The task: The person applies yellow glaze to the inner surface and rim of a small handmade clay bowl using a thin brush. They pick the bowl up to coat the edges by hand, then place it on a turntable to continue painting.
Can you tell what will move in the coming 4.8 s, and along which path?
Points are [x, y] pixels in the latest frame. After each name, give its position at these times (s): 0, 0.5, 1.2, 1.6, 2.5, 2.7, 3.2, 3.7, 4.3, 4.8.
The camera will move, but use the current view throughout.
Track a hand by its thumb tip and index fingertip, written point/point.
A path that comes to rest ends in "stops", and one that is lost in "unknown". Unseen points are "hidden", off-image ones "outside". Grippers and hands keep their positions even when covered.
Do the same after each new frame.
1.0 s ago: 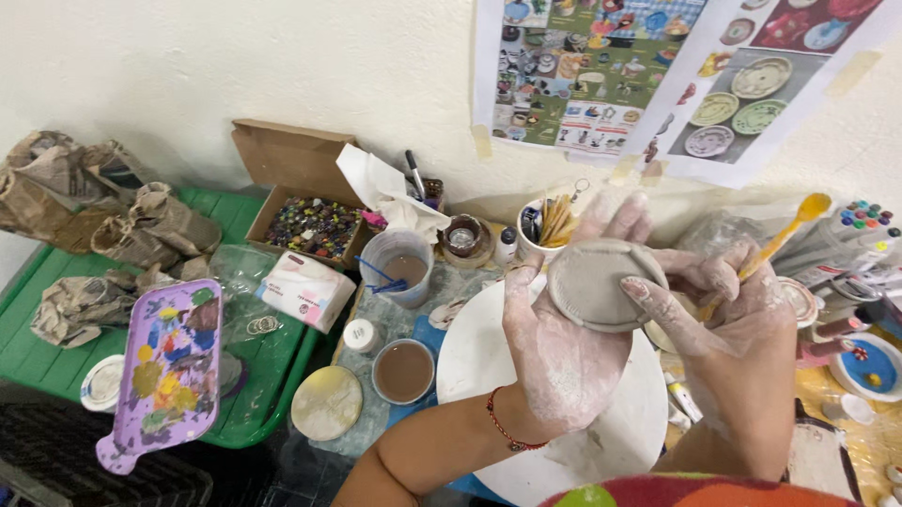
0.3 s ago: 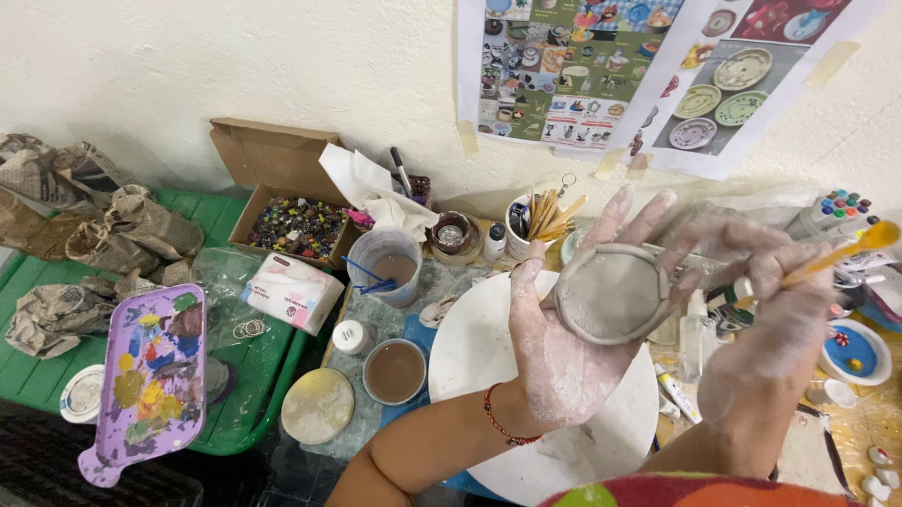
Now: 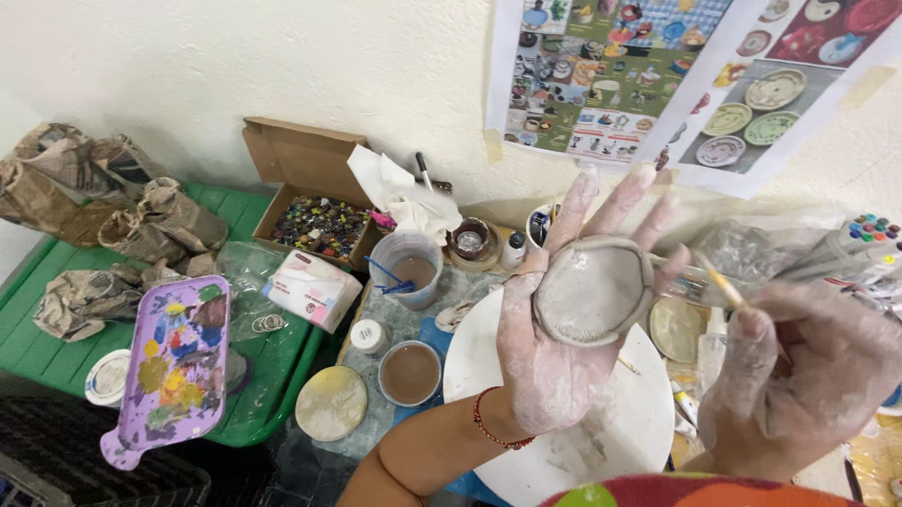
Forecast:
small gray clay bowl: [593, 290] [588, 294] [593, 302] [591, 300] [584, 297] [584, 297] [579, 296] stops
yellow sculpting tool: [736, 299] [649, 305] [656, 308] [647, 310] [635, 318] [630, 322] [621, 321] [617, 319] [627, 326] [619, 320]
left hand: [531, 249]/[591, 167] [474, 265]/[594, 166] [527, 252]/[614, 168] [527, 246]/[609, 164] [511, 248]/[585, 179] [519, 252]/[584, 185] [522, 254]/[578, 190] [506, 248]/[577, 184] [511, 244]/[574, 169] [509, 242]/[576, 172]
right hand: [761, 320]/[753, 325] [638, 308]/[661, 304] [651, 305]/[680, 304] [644, 311]/[666, 301] [631, 323]/[650, 305] [626, 328]/[652, 316] [619, 323]/[641, 314] [614, 324]/[635, 315] [622, 328]/[648, 316] [617, 320]/[637, 310]

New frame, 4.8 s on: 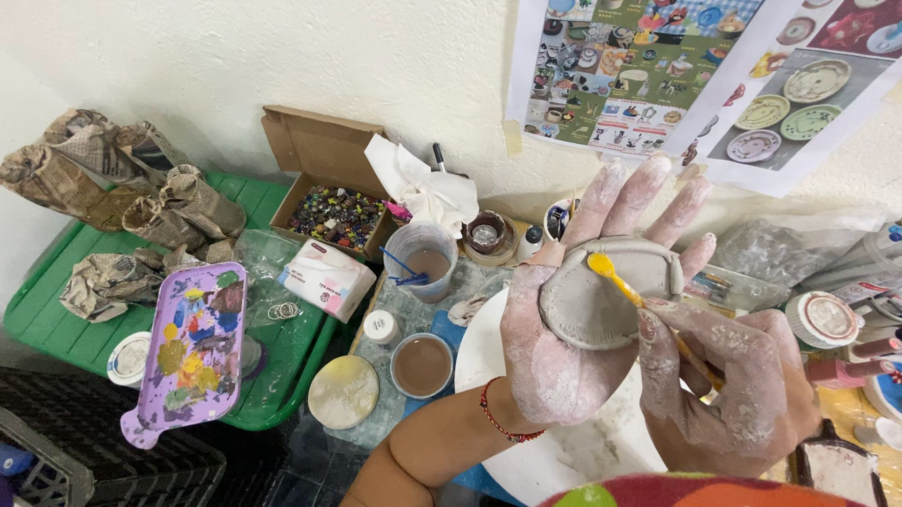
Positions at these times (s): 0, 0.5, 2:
small gray clay bowl: [609, 293] [607, 292] [670, 308]
yellow sculpting tool: [654, 317] [651, 316] [765, 318]
left hand: [540, 232]/[616, 158] [538, 238]/[615, 162] [636, 231]/[736, 186]
right hand: [651, 317]/[674, 307] [644, 321]/[669, 307] [805, 298]/[740, 279]

